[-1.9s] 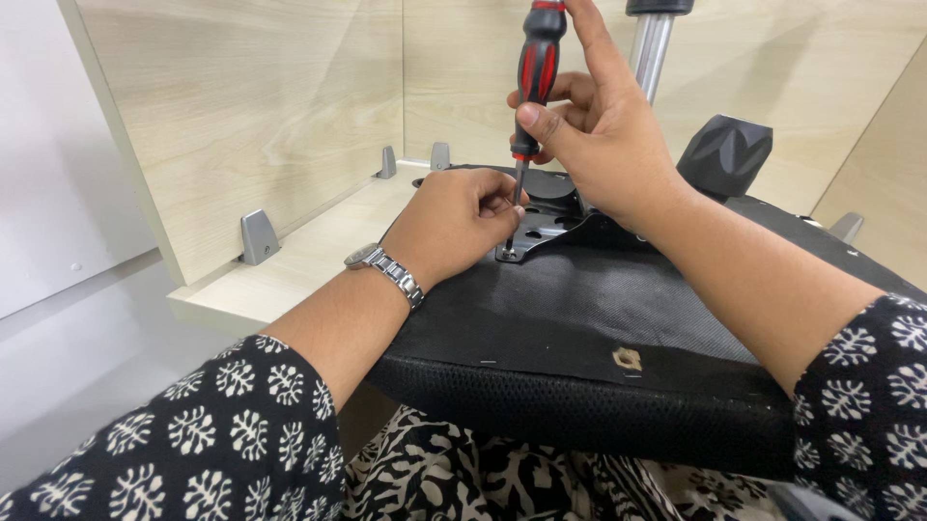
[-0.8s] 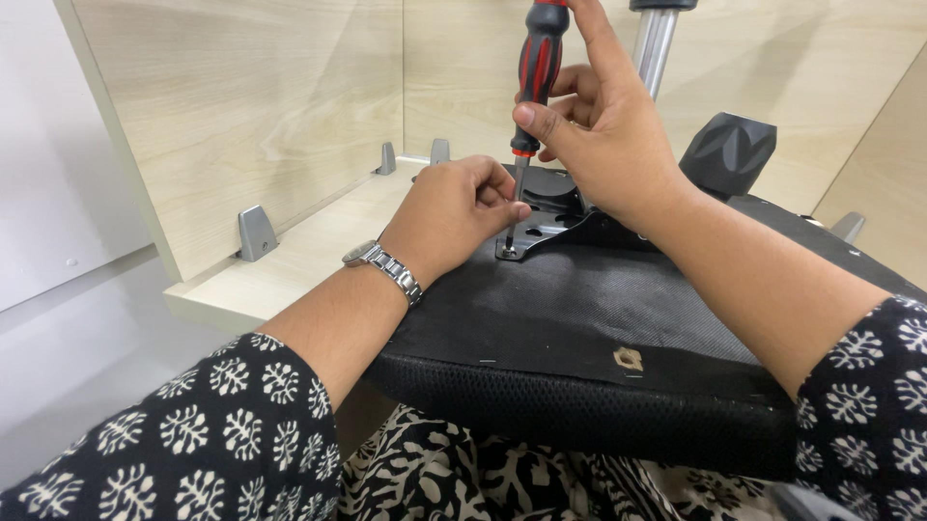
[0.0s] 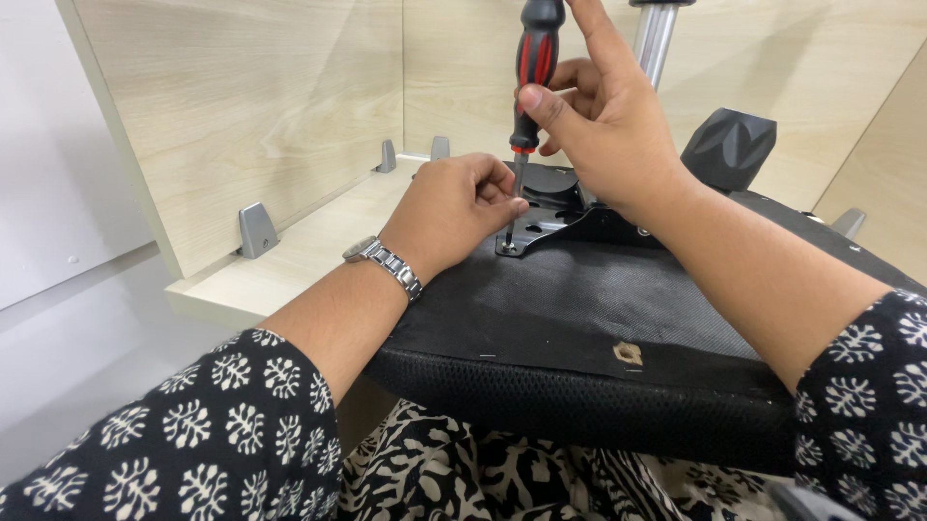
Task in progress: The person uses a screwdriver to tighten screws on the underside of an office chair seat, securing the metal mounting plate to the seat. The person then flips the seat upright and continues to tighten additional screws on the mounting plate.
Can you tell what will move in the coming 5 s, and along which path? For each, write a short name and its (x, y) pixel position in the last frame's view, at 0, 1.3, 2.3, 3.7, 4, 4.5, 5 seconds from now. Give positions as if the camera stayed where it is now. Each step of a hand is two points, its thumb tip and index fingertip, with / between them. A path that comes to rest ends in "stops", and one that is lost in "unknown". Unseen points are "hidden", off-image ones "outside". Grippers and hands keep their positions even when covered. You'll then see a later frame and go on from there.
right hand: (527, 100)/outside (525, 111)/outside (552, 87)/outside (532, 90)/outside (531, 98)/outside stops

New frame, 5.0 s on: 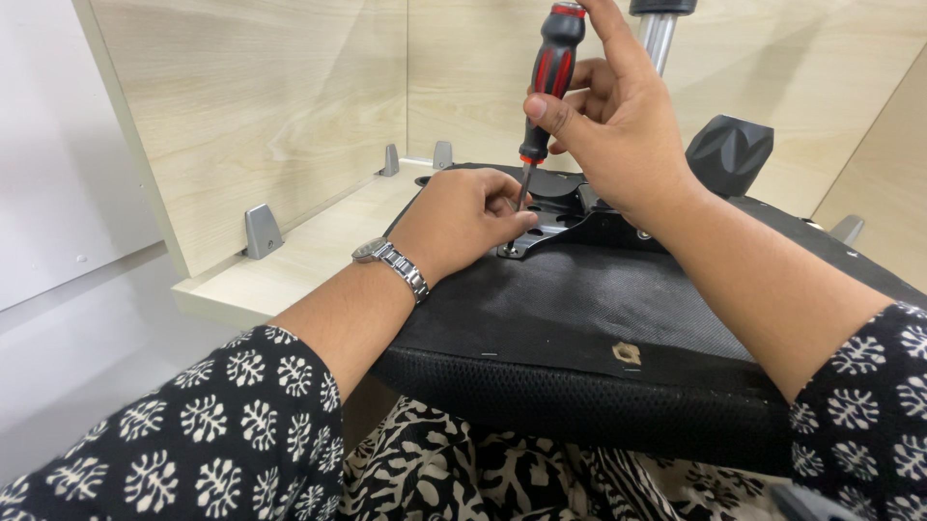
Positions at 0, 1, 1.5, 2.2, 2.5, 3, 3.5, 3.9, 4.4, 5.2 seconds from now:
red and black screwdriver: (547, 91) (547, 93) (574, 92) (530, 232) (558, 282) (664, 312) (681, 305) (760, 284) (816, 258) (762, 262)
left hand: (531, 222)/(517, 210) (532, 218)/(515, 215) (531, 187)/(513, 192) (468, 153)/(456, 172) (461, 195)/(460, 203) (440, 187)/(412, 201) (434, 203)/(414, 221) (426, 240)/(403, 201) (492, 245)/(456, 240) (470, 193)/(424, 180)
right hand: (531, 109)/outside (528, 109)/outside (570, 73)/(597, 21) (496, 276)/(488, 231) (523, 322)/(515, 270) (631, 341)/(623, 283) (654, 338)/(633, 279) (722, 310)/(702, 246) (777, 279)/(770, 235) (717, 279)/(725, 238)

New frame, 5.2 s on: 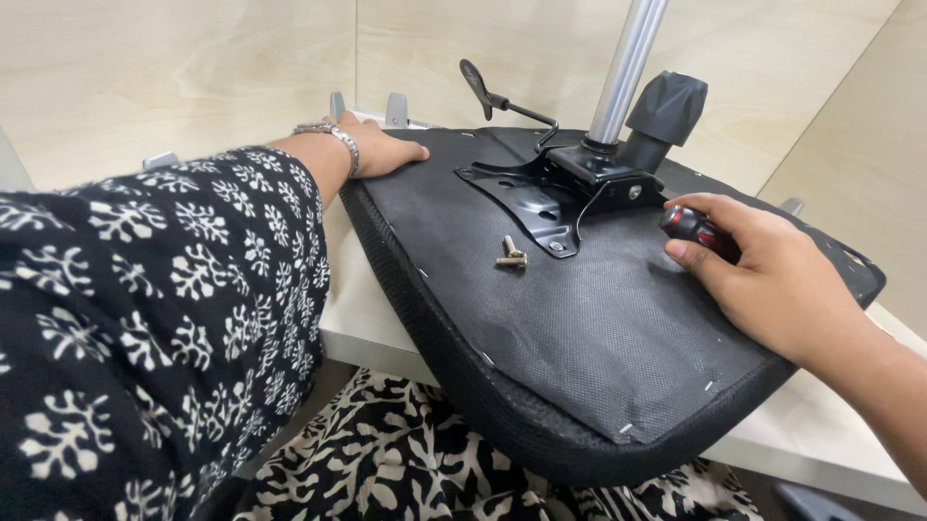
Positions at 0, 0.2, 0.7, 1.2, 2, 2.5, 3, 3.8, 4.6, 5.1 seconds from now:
red and black screwdriver: (710, 234) (710, 243) (736, 238) (743, 215) (696, 200) (696, 200) (698, 202) (696, 201) (699, 200) (702, 197)
black office chair seat with mounting plate: (587, 249) (590, 254) (604, 266) (604, 270) (607, 279) stops
metal bolt: (511, 249) (511, 249) (511, 249) (511, 249) (511, 249) (511, 249) (511, 249) (712, 313) (534, 224) (538, 224)
left hand: (426, 156)/(376, 140) (417, 165)/(364, 158) (418, 190)/(332, 185) (430, 222)/(338, 244) (584, 208)/(577, 213) (512, 217)/(514, 225) (523, 225)/(511, 218) (699, 303)/(710, 303) (542, 214)/(542, 202) (536, 226)/(532, 218)
right hand: (668, 250)/(677, 210) (666, 261)/(669, 222) (694, 256)/(711, 249) (718, 236)/(734, 216) (677, 215)/(699, 201) (680, 214)/(701, 203) (681, 215)/(699, 203) (676, 213)/(697, 200) stops

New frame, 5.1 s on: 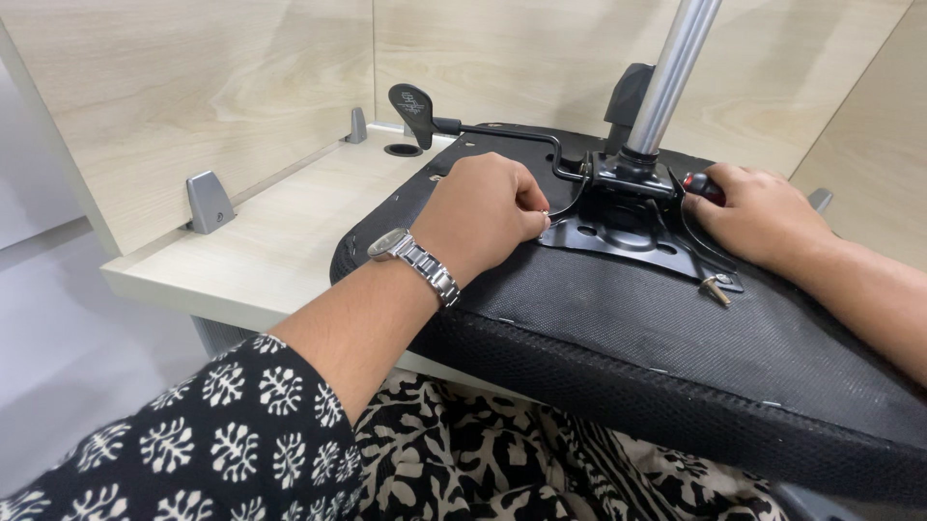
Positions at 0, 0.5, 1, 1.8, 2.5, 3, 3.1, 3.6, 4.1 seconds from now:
red and black screwdriver: (708, 187) (806, 82) (638, 54) (608, 68) (571, 71) (755, 142) (784, 154) (718, 56) (724, 53)
right hand: (685, 198)/(705, 183) (783, 6)/(778, 59) outside outside outside/(586, 10) outside/(705, 15) outside/(702, 17) outside/(708, 17) outside/(718, 18)

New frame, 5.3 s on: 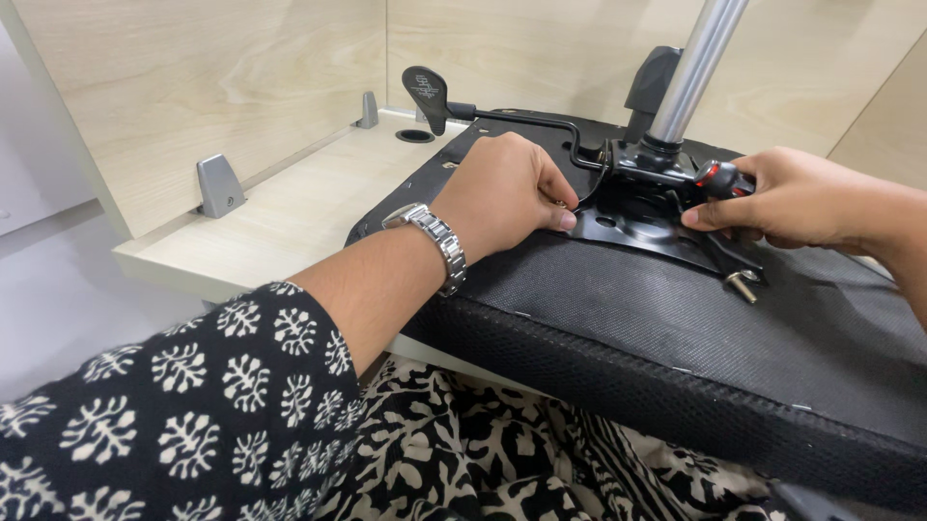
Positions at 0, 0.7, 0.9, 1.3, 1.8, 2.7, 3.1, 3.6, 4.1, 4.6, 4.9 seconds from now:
red and black screwdriver: (729, 181) (725, 180) (725, 180) (729, 120) (678, 91) (669, 64) (650, 73) (643, 74) (605, 71) stops
metal bolt: (561, 207) hidden hidden hidden hidden (559, 221) stops
left hand: (569, 223)/(570, 203) (566, 226)/(560, 192) (563, 224)/(549, 209) (567, 214)/(552, 210) (563, 213)/(559, 205) (557, 199)/(552, 201) (563, 219)/(554, 210) (556, 213)/(552, 210) (571, 209)/(551, 201) (574, 207)/(560, 200) (577, 206)/(560, 195)
right hand: (683, 223)/(717, 228) (684, 219)/(712, 223) (684, 220)/(714, 224) (672, 168)/(729, 171) (601, 119)/(617, 120) outside outside outside outside (632, 4)/outside (612, 16)/outside

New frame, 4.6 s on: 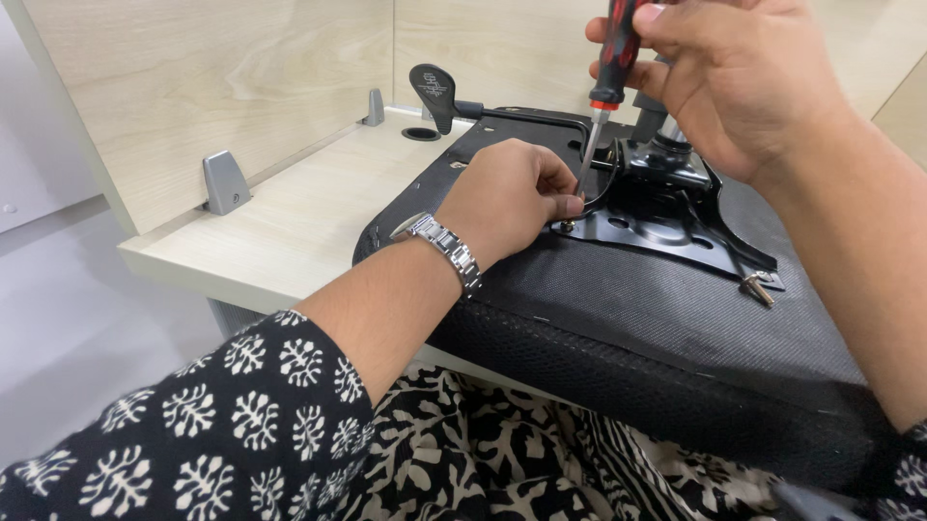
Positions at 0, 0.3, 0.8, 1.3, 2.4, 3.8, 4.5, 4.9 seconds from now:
red and black screwdriver: (613, 72) (611, 75) (615, 73) (626, 73) (628, 72) (624, 76) (629, 73) (632, 64)
right hand: (644, 5)/outside (623, 17)/outside (644, 6)/outside (641, 5)/outside outside/(663, 4) (641, 11)/outside (648, 18)/outside (662, 2)/outside

